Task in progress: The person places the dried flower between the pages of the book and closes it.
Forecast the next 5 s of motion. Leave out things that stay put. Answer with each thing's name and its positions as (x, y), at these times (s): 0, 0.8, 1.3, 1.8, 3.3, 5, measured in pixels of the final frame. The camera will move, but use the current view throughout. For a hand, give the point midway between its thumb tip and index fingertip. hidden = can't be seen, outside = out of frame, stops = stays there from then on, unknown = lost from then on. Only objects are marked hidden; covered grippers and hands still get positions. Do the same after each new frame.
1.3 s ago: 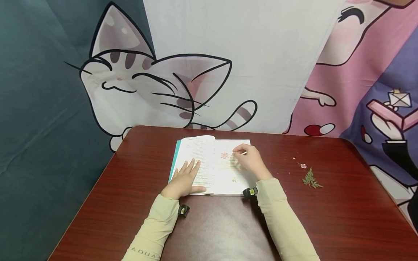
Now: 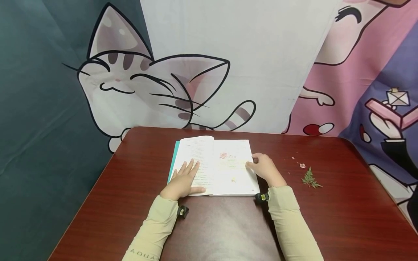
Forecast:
right hand: (251, 160) (251, 158) (253, 155) (252, 154) (248, 150) (209, 170)

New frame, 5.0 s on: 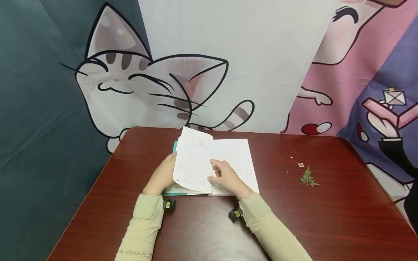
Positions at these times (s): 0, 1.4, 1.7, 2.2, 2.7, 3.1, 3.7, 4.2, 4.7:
right hand: (208, 170) (210, 170) (219, 163) (249, 151) (283, 150) (295, 155) (302, 165) (303, 166) (298, 165)

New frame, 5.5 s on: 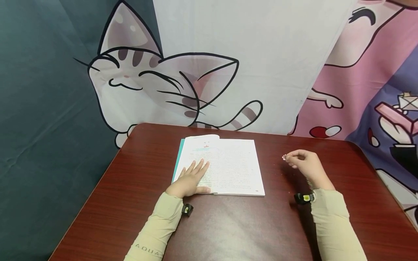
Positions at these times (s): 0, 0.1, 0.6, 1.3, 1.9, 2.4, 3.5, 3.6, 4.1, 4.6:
small pink dried blossom: (284, 157) (280, 157) (262, 155) (237, 154) (225, 157) (223, 161) stops
right hand: (287, 158) (283, 157) (264, 155) (238, 155) (225, 158) (224, 161) (235, 158) (239, 157) (255, 158) (256, 162)

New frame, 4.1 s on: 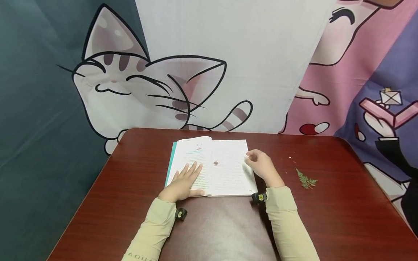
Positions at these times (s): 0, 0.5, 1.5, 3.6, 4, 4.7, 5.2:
right hand: (247, 157) (249, 162) (249, 154) (209, 170) stops

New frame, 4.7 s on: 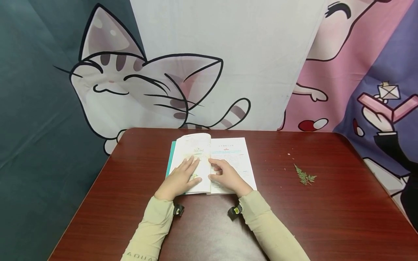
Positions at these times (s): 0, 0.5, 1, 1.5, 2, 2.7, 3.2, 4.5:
green fern leaf: (304, 176) (304, 176) (304, 176) (304, 176) (302, 174) (300, 171) (299, 174) (290, 179)
right hand: (208, 169) (208, 170) (222, 167) (259, 163) (287, 167) (301, 174) (301, 174) (298, 179)

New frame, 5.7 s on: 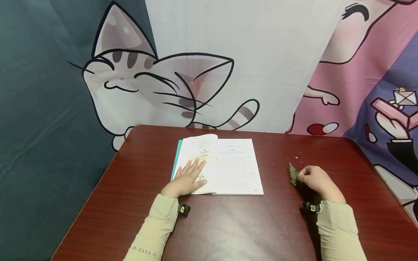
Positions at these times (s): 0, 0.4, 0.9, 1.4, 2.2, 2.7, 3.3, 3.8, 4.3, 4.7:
green fern leaf: (294, 175) (290, 165) (274, 160) (259, 157) (234, 155) (224, 158) stops
right hand: (302, 179) (297, 169) (279, 164) (263, 162) (238, 159) (227, 161) (225, 161) (230, 158) (220, 175) (212, 183)

